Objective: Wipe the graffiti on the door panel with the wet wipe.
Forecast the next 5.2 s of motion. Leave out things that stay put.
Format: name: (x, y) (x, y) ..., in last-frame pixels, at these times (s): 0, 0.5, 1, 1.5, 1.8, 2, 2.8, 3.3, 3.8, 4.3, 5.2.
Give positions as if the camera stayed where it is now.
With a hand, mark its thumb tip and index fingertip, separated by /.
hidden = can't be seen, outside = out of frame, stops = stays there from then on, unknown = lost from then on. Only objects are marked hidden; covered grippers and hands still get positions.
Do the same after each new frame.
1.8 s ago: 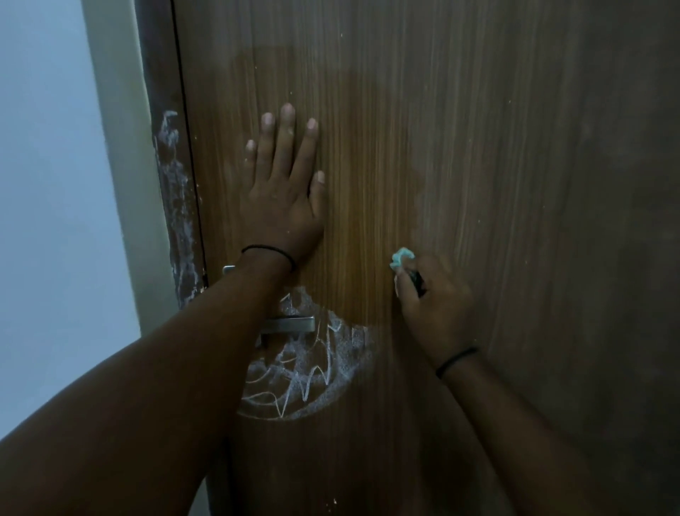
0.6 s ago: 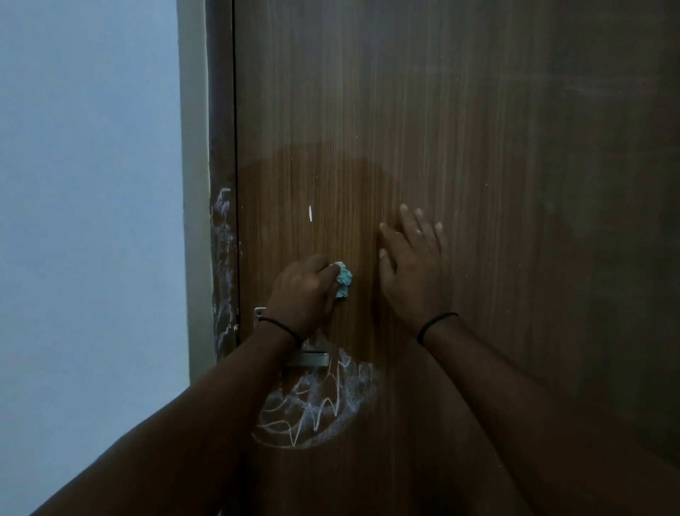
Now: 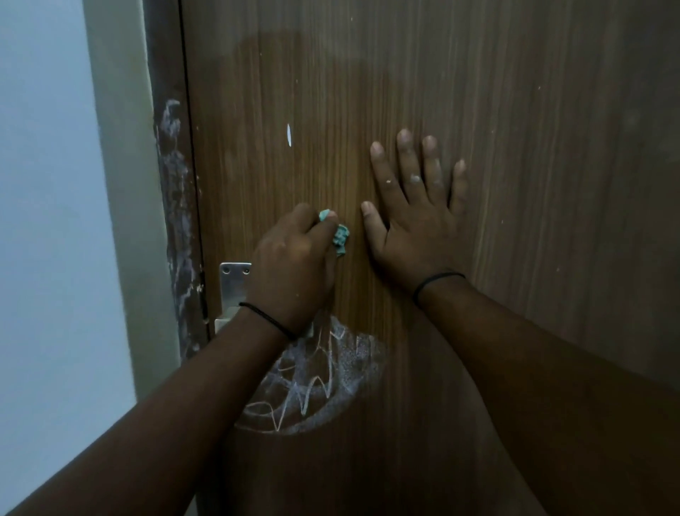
crumpled teal wet wipe: (338, 235) (347, 261) (352, 359) (318, 351) (310, 335) (304, 324) (280, 276) (283, 284) (318, 291) (339, 304) (347, 313)
left hand: (331, 238)/(331, 218) (339, 261)/(337, 251) (344, 368)/(336, 348) (308, 365)/(303, 344) (351, 372)/(312, 339) (350, 372)/(316, 335) (325, 315)/(282, 282) (315, 329)/(285, 290) (346, 339)/(321, 297) (352, 354)/(338, 310) (357, 369)/(348, 323)
right hand: (372, 202)/(388, 149) (374, 237)/(395, 187) (376, 239)/(396, 188) (377, 237)/(396, 188) (377, 238)/(396, 189) (377, 238)/(397, 189) (378, 238)/(397, 189) (379, 240)/(396, 191) (378, 240)/(396, 191) (389, 272)/(401, 224) (415, 279)/(428, 235)

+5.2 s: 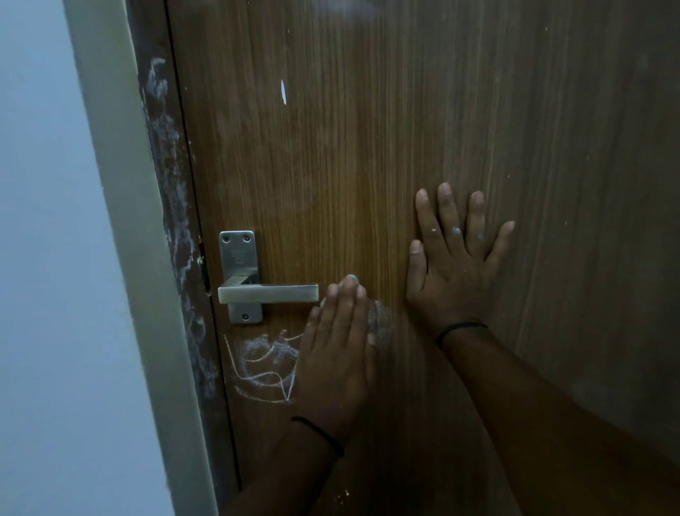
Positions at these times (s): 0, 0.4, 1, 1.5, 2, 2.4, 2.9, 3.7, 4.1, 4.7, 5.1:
crumpled teal wet wipe: (352, 280) (322, 263) (383, 300) (389, 324) (338, 277) (332, 283) (353, 304) (303, 306) (286, 302) (361, 351) (306, 319)
left hand: (365, 335)/(353, 290) (342, 318)/(324, 271) (383, 355)/(378, 310) (381, 376)/(385, 332) (349, 327)/(336, 284) (342, 336)/(331, 293) (361, 356)/(352, 312) (324, 354)/(305, 314) (315, 348)/(290, 309) (367, 407)/(362, 362) (328, 369)/(310, 329)
right hand: (420, 241)/(432, 194) (419, 241)/(431, 195) (420, 242)/(430, 196) (421, 241)/(431, 196) (420, 242)/(431, 196) (421, 241)/(431, 196) (398, 288)/(406, 244) (395, 293)/(404, 250) stops

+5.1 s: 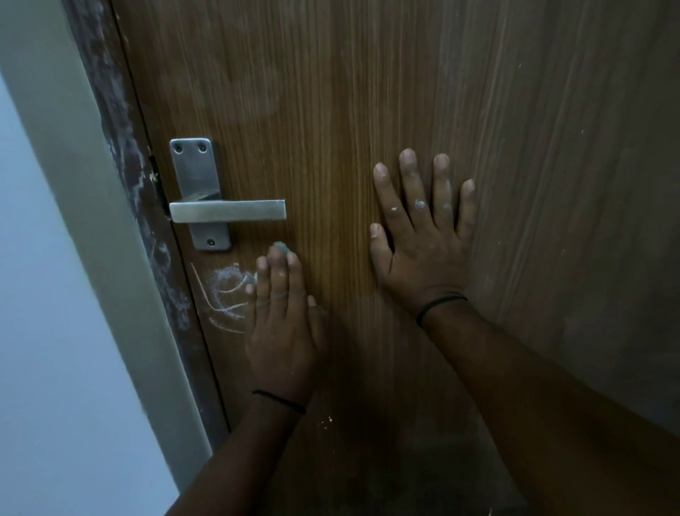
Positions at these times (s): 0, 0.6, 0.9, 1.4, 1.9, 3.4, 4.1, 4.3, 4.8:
crumpled teal wet wipe: (280, 248) (323, 266) (341, 284) (246, 257) (184, 250) (287, 286) (298, 285) (308, 305) (267, 309)
left hand: (306, 300)/(285, 259) (329, 319)/(321, 272) (333, 338)/(338, 292) (262, 307)/(243, 264) (227, 290)/(188, 255) (304, 335)/(290, 293) (311, 336)/(299, 293) (314, 357)/(308, 314) (282, 356)/(269, 316)
right hand: (381, 218)/(391, 167) (377, 239)/(391, 189) (381, 239)/(391, 189) (368, 240)/(384, 188) (354, 211)/(365, 156) (355, 210)/(365, 157) (358, 228)/(369, 177) stops

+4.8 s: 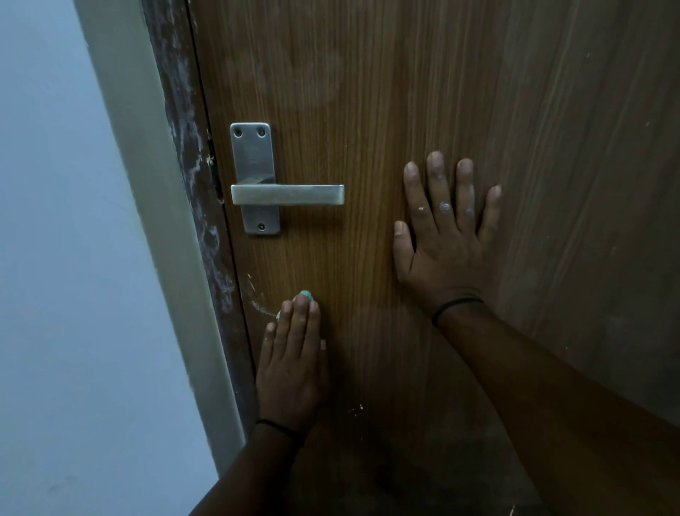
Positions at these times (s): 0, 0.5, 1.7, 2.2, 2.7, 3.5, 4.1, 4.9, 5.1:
crumpled teal wet wipe: (306, 296) (286, 281) (237, 250) (321, 286) (236, 230) (307, 252) (418, 243) (287, 261) (256, 274)
left hand: (320, 342)/(308, 302) (306, 326)/(287, 287) (269, 292)/(240, 255) (338, 333)/(324, 294) (272, 270)/(237, 237) (330, 300)/(308, 260) (424, 297)/(419, 252) (312, 311)/(291, 272) (289, 319)/(262, 282)
right hand: (406, 218)/(422, 166) (404, 219)/(421, 166) (391, 256)/(413, 210) (391, 257)/(414, 211) (391, 257)/(413, 211) (391, 258)/(412, 211) (483, 234)/(473, 182) (370, 202)/(363, 146) (367, 197)/(367, 141)

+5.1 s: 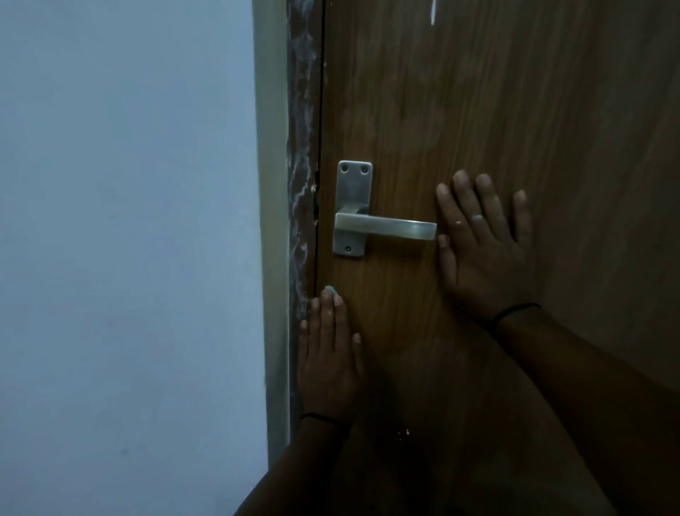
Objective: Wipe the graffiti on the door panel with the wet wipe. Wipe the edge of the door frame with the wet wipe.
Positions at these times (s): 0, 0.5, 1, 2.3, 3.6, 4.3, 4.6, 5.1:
crumpled teal wet wipe: (329, 289) (297, 297) (291, 264) (303, 236) (321, 283) (333, 257) (330, 243) (305, 193)
left hand: (354, 335)/(334, 297) (338, 329)/(300, 303) (338, 284)/(299, 263) (340, 274)/(305, 239) (324, 281)/(310, 264) (328, 244)/(324, 245) (311, 230)/(326, 231) (334, 268)/(318, 233)
right hand: (447, 234)/(454, 185) (443, 234)/(453, 187) (443, 236)/(452, 188) (444, 236)/(454, 188) (442, 238)/(451, 191) (347, 267)/(333, 216) (334, 249)/(323, 213) (322, 190)/(309, 181)

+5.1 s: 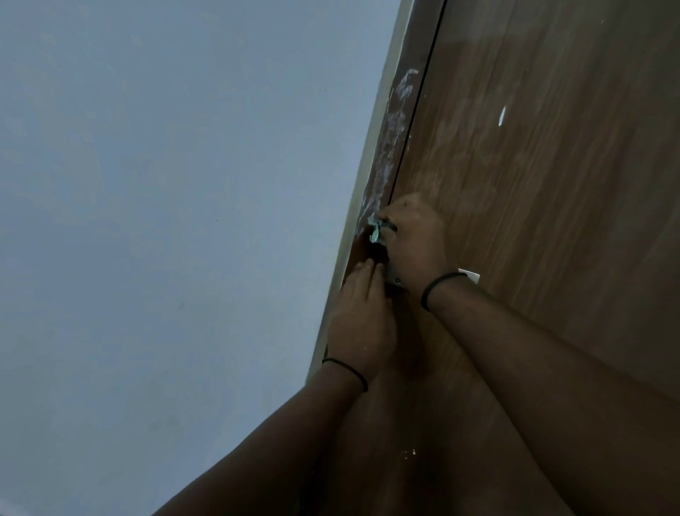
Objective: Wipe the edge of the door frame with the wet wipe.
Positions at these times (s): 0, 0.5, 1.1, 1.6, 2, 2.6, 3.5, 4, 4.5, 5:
crumpled teal wet wipe: (375, 230) (358, 230) (375, 181) (368, 198) (383, 153) (384, 145) (395, 90) (391, 110) (465, 78) (513, 60)
left hand: (387, 294)/(378, 263) (378, 306)/(371, 267) (376, 315)/(367, 274) (378, 326)/(370, 282) (390, 259)/(381, 218) (393, 254)/(391, 219) (398, 254)/(391, 219) (399, 246)/(391, 220) (389, 258)/(391, 217) (389, 264)/(392, 217)
right hand: (389, 230)/(380, 221) (381, 219)/(371, 217) (397, 171)/(387, 171) (391, 192)/(377, 190) (406, 140)/(396, 139) (405, 133)/(395, 133) (412, 81)/(398, 79) (404, 111)/(395, 115) (485, 79)/(478, 76) (507, 123)/(522, 78)

